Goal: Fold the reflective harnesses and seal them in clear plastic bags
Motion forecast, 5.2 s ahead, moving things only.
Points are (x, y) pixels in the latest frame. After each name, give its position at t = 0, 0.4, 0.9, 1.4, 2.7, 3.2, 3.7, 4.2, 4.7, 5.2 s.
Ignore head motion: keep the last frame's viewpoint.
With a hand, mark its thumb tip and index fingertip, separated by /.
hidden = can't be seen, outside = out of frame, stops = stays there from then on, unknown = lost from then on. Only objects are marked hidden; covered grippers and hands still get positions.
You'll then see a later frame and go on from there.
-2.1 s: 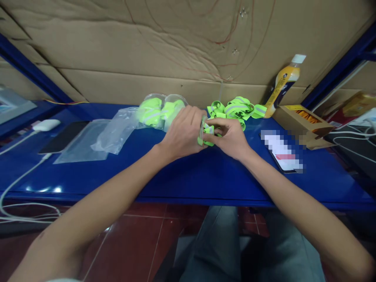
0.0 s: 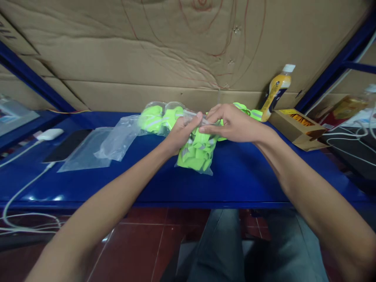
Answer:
clear zip bag with neon harness: (197, 149) (204, 136) (198, 139) (198, 138) (199, 138) (200, 142) (199, 146) (200, 142) (199, 141) (203, 139)
left hand: (206, 112)/(201, 129) (211, 120)/(209, 116) (211, 123)/(203, 115) (208, 114)/(205, 115) (197, 110)/(195, 113) (206, 116)/(203, 117) (209, 113)/(202, 120) (198, 110)/(196, 118) (193, 106)/(192, 120) (205, 113)/(201, 115)
right hand: (193, 136)/(218, 137) (197, 120)/(207, 120) (223, 105)/(217, 103) (212, 108)/(211, 121) (212, 111)/(212, 113) (208, 115)/(209, 118) (205, 116)/(208, 119) (211, 115)/(211, 117) (214, 113)/(212, 116) (214, 113)/(213, 116)

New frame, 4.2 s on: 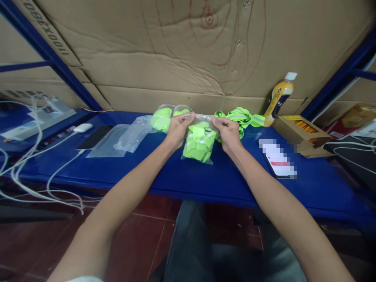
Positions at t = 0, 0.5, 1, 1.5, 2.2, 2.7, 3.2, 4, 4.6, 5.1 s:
clear zip bag with neon harness: (199, 141) (199, 141) (203, 140) (186, 119) (165, 117) (171, 114) (161, 109) stops
neon reflective harness: (241, 118) (241, 118) (241, 118) (241, 118) (241, 118) (235, 121) (241, 107) (215, 121) (215, 101) (215, 92)
left hand: (197, 113)/(197, 120) (193, 109)/(194, 121) (203, 116)/(202, 117) (191, 109)/(185, 109) (166, 102)/(159, 107) (177, 110)/(177, 110) (209, 109)/(207, 97) (194, 99)/(194, 108) (206, 94)/(212, 88) (233, 55)/(230, 76)
right hand: (209, 117)/(211, 119) (212, 116)/(212, 118) (213, 115)/(213, 119) (222, 111)/(220, 119) (205, 133)/(208, 126) (230, 125)/(231, 113) (254, 88)/(254, 95) (244, 98)/(241, 102) (217, 95)/(228, 98) (229, 82)/(238, 85)

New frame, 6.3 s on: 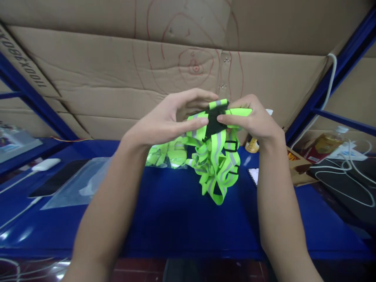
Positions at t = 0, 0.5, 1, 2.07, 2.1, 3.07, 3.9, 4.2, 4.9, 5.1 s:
neon reflective harness: (216, 149) (222, 126) (213, 131) (215, 136) (214, 138) (207, 181) (201, 160) (202, 160) (200, 159) (199, 161)
left hand: (218, 127)/(214, 105) (218, 140)/(202, 140) (215, 122)/(211, 111) (172, 90)/(170, 102) (171, 88)/(167, 102) outside/(30, 82) (207, 127)/(202, 132) (207, 127)/(202, 134) unknown
right hand: (213, 122)/(231, 130) (232, 93)/(235, 107) (210, 101)/(222, 110) (267, 79)/(270, 85) (269, 80)/(273, 84) (359, 77)/(358, 70) (215, 119)/(221, 113) (216, 116)/(221, 113) (206, 105)/(208, 105) (206, 106)/(206, 105)

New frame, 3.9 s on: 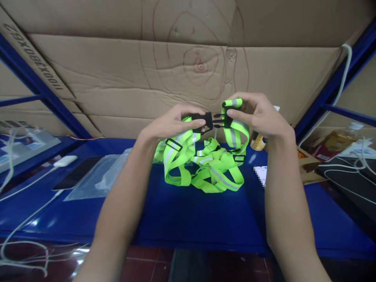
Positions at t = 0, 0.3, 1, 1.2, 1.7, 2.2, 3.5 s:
neon reflective harness: (207, 157) (207, 157) (205, 156) (204, 158) (205, 151) (206, 148) (203, 120)
right hand: (221, 117)/(226, 110) (222, 114)/(226, 111) (212, 103)/(213, 103) (211, 105)/(211, 104) (211, 127)/(216, 128) (212, 116)/(205, 112) (203, 118)/(206, 104)

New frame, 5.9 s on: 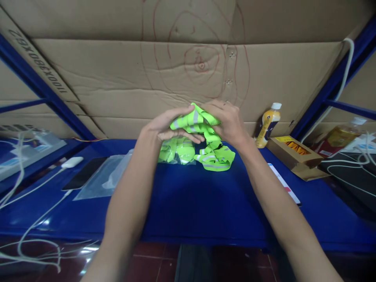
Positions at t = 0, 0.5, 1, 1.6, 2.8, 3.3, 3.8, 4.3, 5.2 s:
neon reflective harness: (197, 122) (202, 108) (212, 116) (213, 155) (219, 159) (218, 156) (219, 155) (229, 151) (218, 154)
clear plastic zip bag: (116, 173) (116, 173) (116, 173) (116, 173) (116, 173) (116, 173) (134, 164) (214, 156) (201, 161)
left hand: (199, 107)/(203, 120) (204, 124)/(204, 102) (215, 111)/(207, 106) (221, 156)/(210, 150) (229, 174)/(216, 140) (177, 133)/(171, 128) (145, 157)/(127, 145) (216, 169)/(212, 127) (210, 159)/(205, 135)

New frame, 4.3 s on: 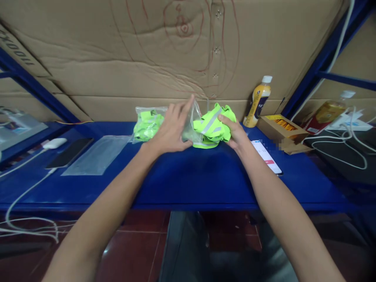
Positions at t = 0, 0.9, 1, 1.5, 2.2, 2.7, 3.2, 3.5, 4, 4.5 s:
neon reflective harness: (214, 124) (202, 127) (201, 130) (202, 130) (202, 130) (198, 127) (200, 134) (191, 131) (196, 132) (193, 134)
clear plastic zip bag: (192, 121) (182, 128) (162, 129) (165, 127) (164, 135) (178, 132) (162, 132) (180, 129) (161, 129) (179, 131)
left hand: (201, 144)/(195, 97) (195, 134)/(189, 108) (199, 138)/(192, 111) (204, 152)/(195, 107) (200, 137)/(195, 125) (203, 146)/(193, 108) (194, 141)/(193, 133) (197, 140)/(186, 122) (199, 138)/(190, 106) (196, 140)/(189, 129)
right hand: (217, 115)/(215, 114) (193, 123)/(204, 126) (189, 128)/(203, 130) (195, 124)/(202, 124) (192, 124)/(203, 128) (192, 122)/(199, 123) (188, 134)/(195, 122) (185, 139)/(186, 118) (191, 133)/(189, 123) (188, 136)/(185, 130)

